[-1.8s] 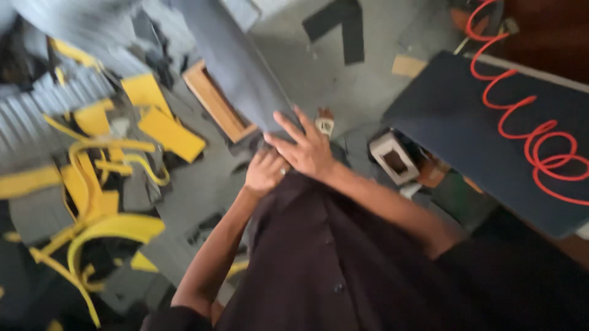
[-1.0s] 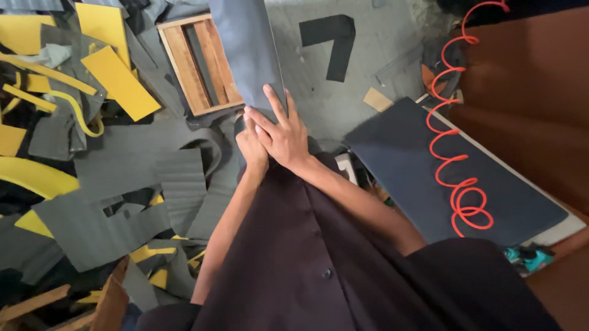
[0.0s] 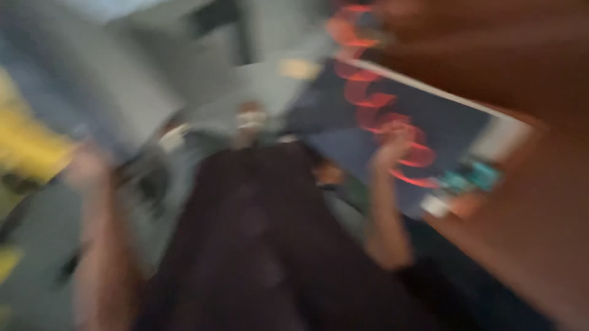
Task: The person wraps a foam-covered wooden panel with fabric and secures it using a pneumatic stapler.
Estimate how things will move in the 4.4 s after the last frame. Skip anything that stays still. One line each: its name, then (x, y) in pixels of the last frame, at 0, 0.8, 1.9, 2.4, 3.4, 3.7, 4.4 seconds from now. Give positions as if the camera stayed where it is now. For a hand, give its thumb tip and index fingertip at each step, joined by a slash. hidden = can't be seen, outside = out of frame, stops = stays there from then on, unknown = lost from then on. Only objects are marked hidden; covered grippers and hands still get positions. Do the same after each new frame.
grey fabric-covered wooden panel: (92, 78) (160, 82) (162, 39) (166, 48) outside outside outside
teal pneumatic stapler with coiled orange hose: (471, 178) (471, 178) (110, 220) (122, 204) outside outside outside
left hand: (160, 97)/(170, 118) (171, 87)/(172, 103) (200, 53)/(219, 66) (224, 58)/(213, 55) outside outside outside/(99, 23)
right hand: (411, 121)/(401, 118) (513, 119)/(524, 117) (167, 122)/(191, 102) (170, 121)/(186, 95) outside (216, 7)/(235, 25) outside/(213, 19)

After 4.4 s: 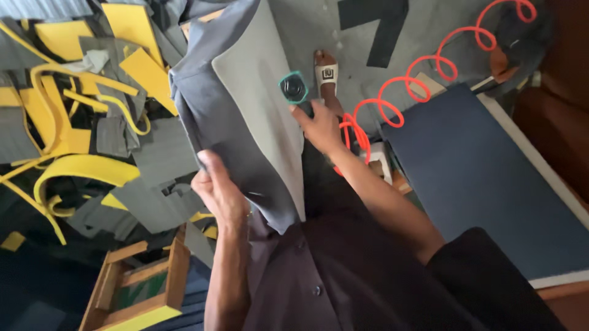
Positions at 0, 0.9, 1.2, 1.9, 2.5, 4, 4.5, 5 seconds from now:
grey fabric-covered wooden panel: (244, 115) (236, 96) (241, 107) (255, 103) (283, 90) (281, 110) (276, 117) (261, 125)
teal pneumatic stapler with coiled orange hose: (297, 95) (268, 60) (267, 37) outside (200, 79) (243, 108) (374, 50) (304, 72)
left hand: (206, 151)/(222, 182) (189, 110)/(212, 100) (201, 117)/(221, 125) (213, 86)/(230, 97) (265, 40)/(286, 62) (286, 34)/(285, 28) (253, 134)/(271, 145) (243, 141)/(258, 142)
right hand: (291, 110)/(302, 120) (226, 121)/(278, 69) (263, 56)/(278, 46) (248, 35)/(263, 9) (210, 98)/(256, 48) (256, 116)/(294, 69) (360, 63)/(374, 73) (302, 92)/(311, 83)

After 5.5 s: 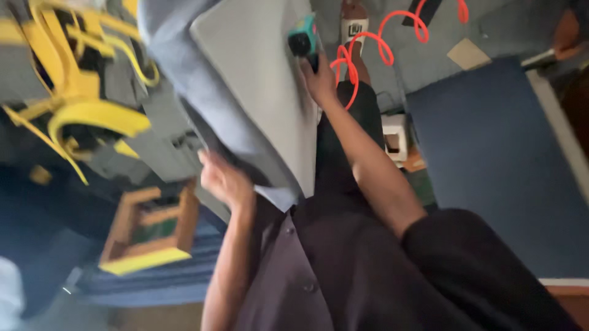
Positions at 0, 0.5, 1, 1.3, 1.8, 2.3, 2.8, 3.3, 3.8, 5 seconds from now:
grey fabric-covered wooden panel: (248, 97) (254, 89) (261, 84) (239, 84) (233, 88) (267, 79) (249, 84) (250, 98) (248, 104) (281, 148)
teal pneumatic stapler with coiled orange hose: (305, 43) (333, 44) (310, 56) (276, 45) (277, 73) (337, 20) (161, 141) (177, 151) (191, 168) (448, 147)
left hand: (203, 152)/(224, 174) (239, 164)/(242, 160) (251, 159)/(258, 147) (222, 162)/(231, 180) (215, 141)/(237, 143) (255, 108)/(270, 121) (265, 91)/(285, 110) (263, 94)/(287, 105) (259, 101)/(279, 107) (276, 195)/(282, 193)
right hand: (303, 62)/(313, 52) (327, 65)/(334, 61) (306, 75)/(318, 66) (271, 67)/(288, 61) (255, 120)/(291, 85) (322, 77)/(348, 49) (154, 157)/(198, 142) (173, 158)/(194, 162) (190, 178)/(208, 181) (436, 160)/(442, 171)

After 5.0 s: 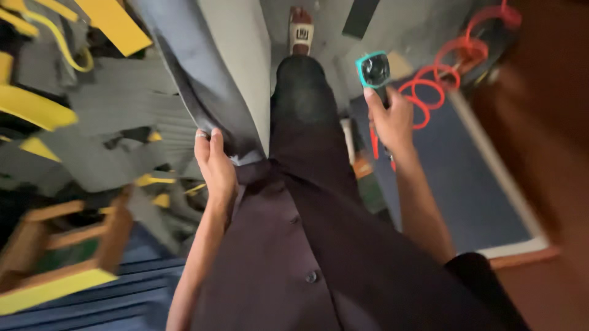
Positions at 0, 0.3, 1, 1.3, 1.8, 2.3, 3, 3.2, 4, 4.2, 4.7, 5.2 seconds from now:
grey fabric-covered wooden panel: (221, 74) (207, 53) (203, 73) (209, 74) (215, 61) (200, 80) (196, 97) (207, 84) (242, 90) (237, 76) (213, 92) (218, 84)
teal pneumatic stapler with coiled orange hose: (375, 78) (371, 79) (313, 40) (277, 13) (126, 71) (153, 95) (166, 126) (162, 110) (189, 86) (177, 89) (190, 130) (192, 125)
left hand: (214, 127)/(221, 130) (210, 111)/(215, 142) (179, 124)/(194, 148) (193, 108)/(205, 131) (230, 82)/(243, 105) (222, 85)/(244, 104) (222, 92)/(228, 89) (225, 82)/(241, 92) (221, 98)/(237, 116) (236, 94)/(247, 109) (240, 93)/(253, 109) (243, 81)/(251, 88)
right hand: (367, 90)/(373, 106) (364, 95)/(369, 108) (309, 60)/(323, 69) (271, 38)/(299, 41) (121, 80)/(175, 61) (139, 100)/(172, 79) (156, 128)/(187, 114) (152, 111)/(186, 100) (168, 97)/(212, 82) (162, 96)/(208, 88) (176, 138)/(213, 120) (180, 132)/(215, 119)

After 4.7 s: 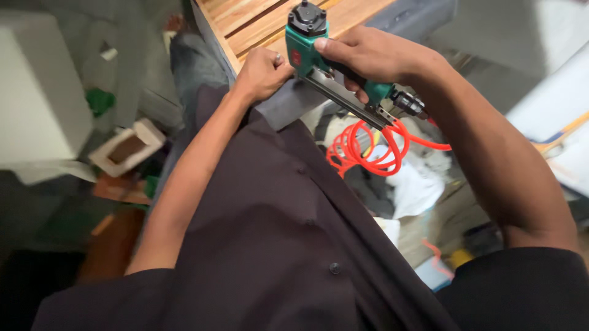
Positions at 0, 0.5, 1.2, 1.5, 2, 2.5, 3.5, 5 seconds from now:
grey fabric-covered wooden panel: (276, 32) (269, 28) (290, 19) (331, 2) (354, 41) (368, 47) outside (286, 91)
teal pneumatic stapler with coiled orange hose: (322, 55) (305, 46) (363, 56) (392, 142) (361, 167) (384, 182) outside outside
left hand: (291, 66)/(275, 80) (293, 62)/(282, 68) (293, 58)/(270, 65) (351, 75)/(370, 28) (320, 63)/outside (334, 63)/(385, 11) (414, 7)/outside (276, 177)/(281, 163)
right hand: (317, 44)/(337, 78) (300, 35)/(320, 71) (383, 56)/(370, 70) (390, 144)/(378, 148) (356, 168)/(350, 169) (379, 182)/(373, 182) outside (266, 98)/(281, 71)

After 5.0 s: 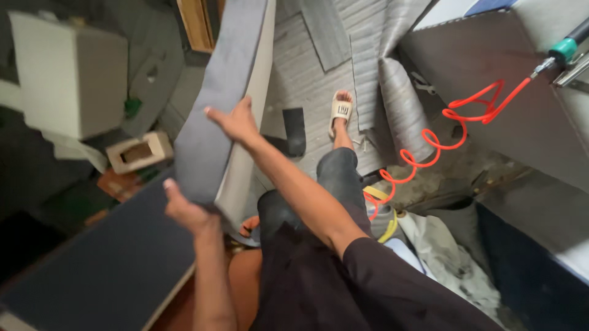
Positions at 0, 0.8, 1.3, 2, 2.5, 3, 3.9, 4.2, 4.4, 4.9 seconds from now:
grey fabric-covered wooden panel: (225, 106) (277, 113) (284, 131) (266, 111) (260, 102) (260, 95) (279, 107) (284, 111) (288, 113) (284, 79)
teal pneumatic stapler with coiled orange hose: (571, 51) (571, 51) (571, 51) (571, 51) (571, 51) (571, 51) (571, 51) outside (582, 81) (304, 89)
left hand: (167, 183)/(185, 173) (316, 215)/(321, 217) (279, 153)/(280, 154) (233, 105)/(242, 107) (237, 108)/(249, 112) (236, 101)/(251, 106) unknown
right hand: (208, 109)/(243, 97) (308, 164)/(316, 148) (315, 170)/(320, 159) (308, 175)/(315, 162) (290, 102)/(287, 100) (289, 104)/(287, 98) (426, 71)/(434, 55) (586, 59)/outside (542, 59)/(560, 53) (307, 100)/(313, 81)

